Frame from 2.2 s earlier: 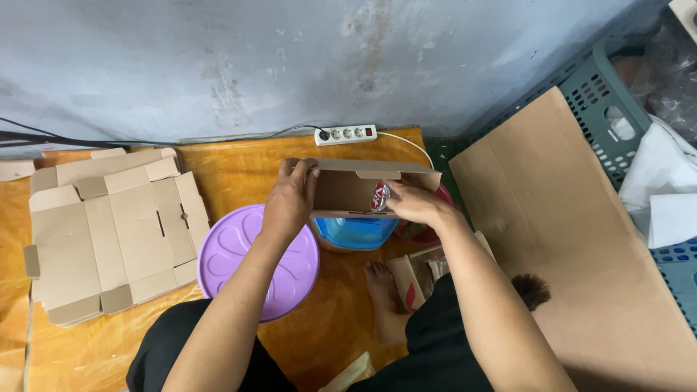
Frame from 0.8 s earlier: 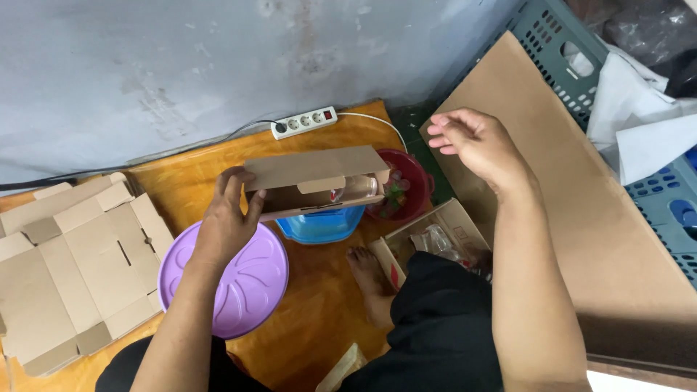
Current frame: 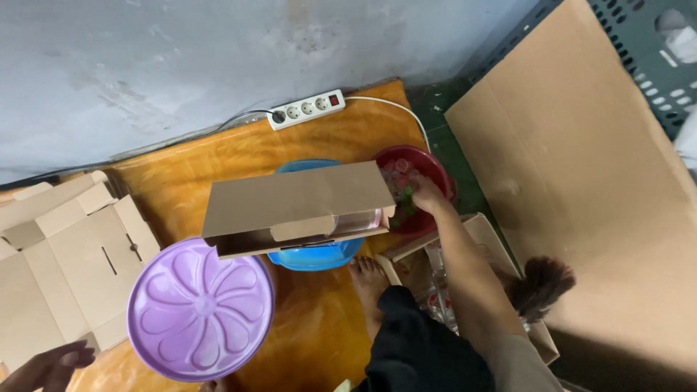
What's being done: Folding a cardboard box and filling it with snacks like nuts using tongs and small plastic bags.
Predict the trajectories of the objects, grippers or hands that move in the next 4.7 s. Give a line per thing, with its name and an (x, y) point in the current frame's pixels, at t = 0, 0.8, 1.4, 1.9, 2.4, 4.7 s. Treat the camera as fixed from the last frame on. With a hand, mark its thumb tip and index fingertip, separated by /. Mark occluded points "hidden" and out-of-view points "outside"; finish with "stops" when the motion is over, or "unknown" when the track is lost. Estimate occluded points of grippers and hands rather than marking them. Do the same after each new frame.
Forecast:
small green and red jelly cups: hidden hidden (403, 204) (429, 226) (369, 215) (369, 170)
right hand: (413, 190)/(404, 186) (387, 202)/(390, 192) (392, 195)/(390, 193) (423, 214)/(417, 204) (376, 199)/(364, 202) (521, 382)/(522, 376)

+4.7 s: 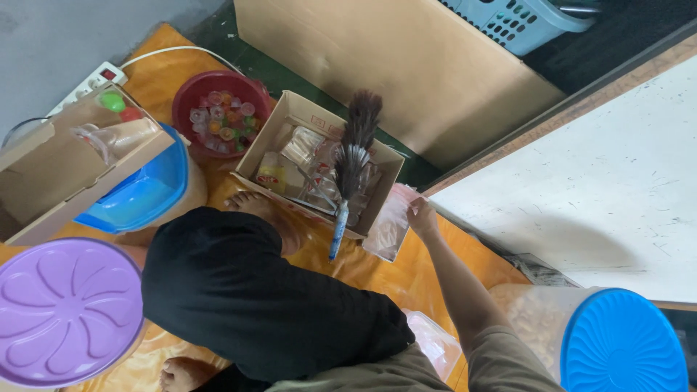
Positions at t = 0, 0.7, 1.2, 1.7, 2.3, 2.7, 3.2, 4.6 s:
folded brown cardboard box: (76, 163) (76, 163) (76, 163) (76, 163) (76, 163) (76, 163) (76, 163) outside
small clear zip bag: (394, 216) (395, 216) (395, 213) (397, 210) (244, 164) (87, 284) (25, 283) outside
right hand: (408, 208)/(408, 204) (404, 201)/(406, 200) (410, 202)/(415, 195) (422, 190)/(430, 186) (260, 130)/(259, 127) (37, 257)/(38, 246) (8, 223)/(17, 218) (24, 214)/(59, 175)

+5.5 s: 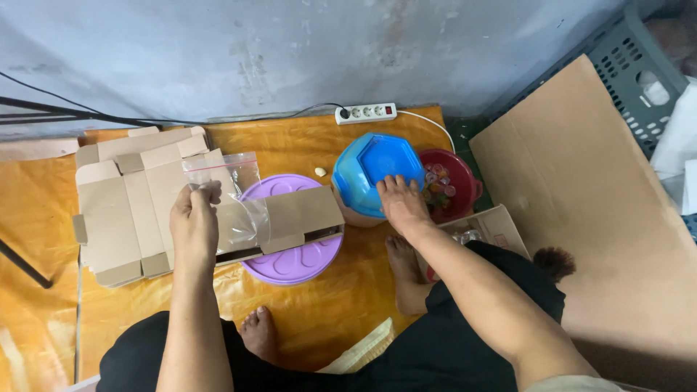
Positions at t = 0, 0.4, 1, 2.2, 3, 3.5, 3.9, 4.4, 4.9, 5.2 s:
small clear zip bag: (227, 198) (236, 190) (250, 176) (341, 206) (335, 167) (317, 160) (308, 167) (314, 175) (268, 163) (261, 173)
blue hexagonal container lid: (378, 174) (396, 148) (470, 220) (476, 252) stops
left hand: (205, 187)/(219, 189) (211, 175)/(228, 185) (224, 166)/(244, 168) (335, 192)/(338, 202) (325, 173)/(313, 169) (320, 166)/(333, 171) (320, 182)/(308, 160) (296, 177)/(298, 155) (236, 160)/(248, 178) (230, 171)/(249, 199)
right hand: (384, 207)/(384, 187) (403, 184)/(408, 155) (447, 224)/(472, 210) (364, 176)/(361, 167) (365, 165)/(364, 158) (334, 177)/(334, 175) (337, 178)/(341, 167) (355, 172)/(355, 149) (538, 281)/(536, 281) (511, 321)/(505, 322)

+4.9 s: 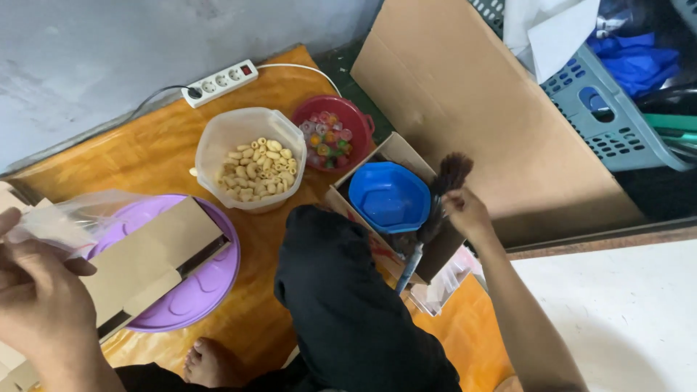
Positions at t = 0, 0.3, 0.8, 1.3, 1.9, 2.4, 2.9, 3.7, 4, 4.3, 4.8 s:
small clear zip bag: (74, 220) (79, 231) (105, 233) (108, 238) (112, 239) (124, 233) (124, 236) (90, 196) (85, 201) (92, 181) (99, 193)
metal tongs: hidden hidden hidden (390, 238) (426, 239) (391, 164) (289, 160) (230, 150) (176, 200) (165, 184) (181, 190)
left hand: (14, 240)/(54, 251) (24, 252)/(81, 269) (51, 233)/(47, 223) (54, 237)/(55, 226) (58, 234)/(57, 220) (74, 229)/(77, 213) (75, 231)/(76, 216) (46, 200)/(47, 205) (59, 202)/(51, 200) (121, 205)/(113, 197) (127, 208)/(122, 209)
right hand: (445, 198)/(444, 197) (437, 240)/(433, 243) (382, 238)/(387, 218) (381, 225)/(393, 229) (450, 245)/(469, 259) (417, 185)/(415, 187) (328, 165)/(332, 153) (297, 166)/(283, 141) (260, 206)/(237, 192) (240, 205)/(223, 187) (242, 210)/(227, 187)

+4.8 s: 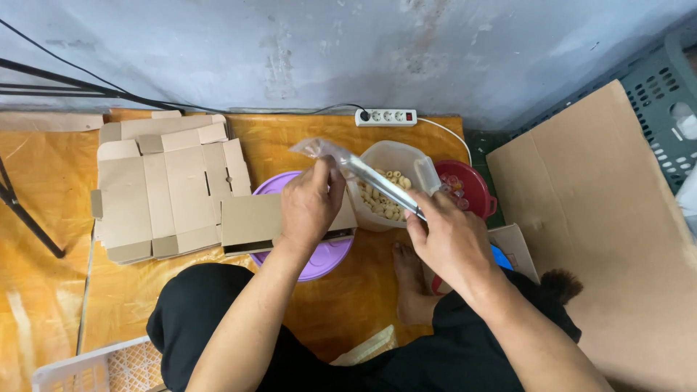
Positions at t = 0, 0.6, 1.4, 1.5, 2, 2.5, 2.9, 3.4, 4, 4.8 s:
small clear zip bag: (326, 155) (335, 145) (350, 197) (348, 195) (321, 169) (356, 168) (382, 138) (367, 126) (364, 137) (366, 135)
metal tongs: (377, 180) (380, 172) (384, 208) (389, 206) (481, 185) (433, 191) (402, 181) (410, 182) (423, 190) (416, 186)
left hand: (332, 173)/(331, 172) (360, 187)/(335, 177) (349, 224)/(352, 171) (346, 219)/(352, 170) (345, 199)/(319, 144) (376, 204)/(364, 141) (392, 165)/(390, 112) (394, 149)/(376, 109) (386, 157)/(367, 117) (387, 158)/(368, 110)
right hand: (410, 216)/(406, 194) (422, 209)/(414, 187) (434, 229)/(417, 211) (437, 229)/(420, 209) (521, 219)/(513, 195) (459, 206)/(457, 190) (429, 188)/(430, 181) (436, 192)/(432, 183) (450, 193)/(446, 184) (437, 194)/(436, 184)

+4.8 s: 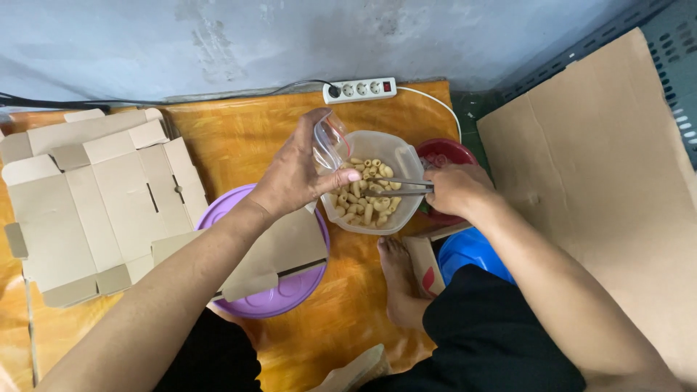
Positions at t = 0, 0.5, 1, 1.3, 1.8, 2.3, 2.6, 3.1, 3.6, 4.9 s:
small clear zip bag: (330, 145) (330, 150) (334, 156) (341, 157) (336, 147) (340, 152) (339, 152) (338, 155) (333, 162) (328, 139)
metal tongs: (401, 186) (405, 180) (460, 166) (472, 167) (478, 156) (395, 193) (391, 191) (445, 167) (445, 181) (408, 187)
pale yellow snack piece: hidden (370, 180) (368, 152) (352, 145) hidden hidden hidden hidden hidden hidden
pale yellow snack piece: hidden hidden hidden hidden hidden hidden hidden (361, 141) (348, 159) hidden
left hand: (360, 173)/(330, 110) (355, 181)/(328, 116) (357, 187)/(332, 124) (362, 189)/(339, 130) (363, 176)/(338, 121) (365, 182)/(341, 122) (363, 182)/(339, 122) (356, 188)/(335, 124) (352, 185)/(332, 137) (356, 164)/(331, 120)
right hand: (425, 197)/(424, 181) (436, 188)/(433, 174) (506, 185)/(496, 170) (536, 198)/(524, 173) (522, 188)/(517, 164) (417, 204)/(422, 194) (413, 201)/(415, 193) (489, 188)/(482, 168) (519, 229)/(504, 180) (429, 198)/(434, 186)

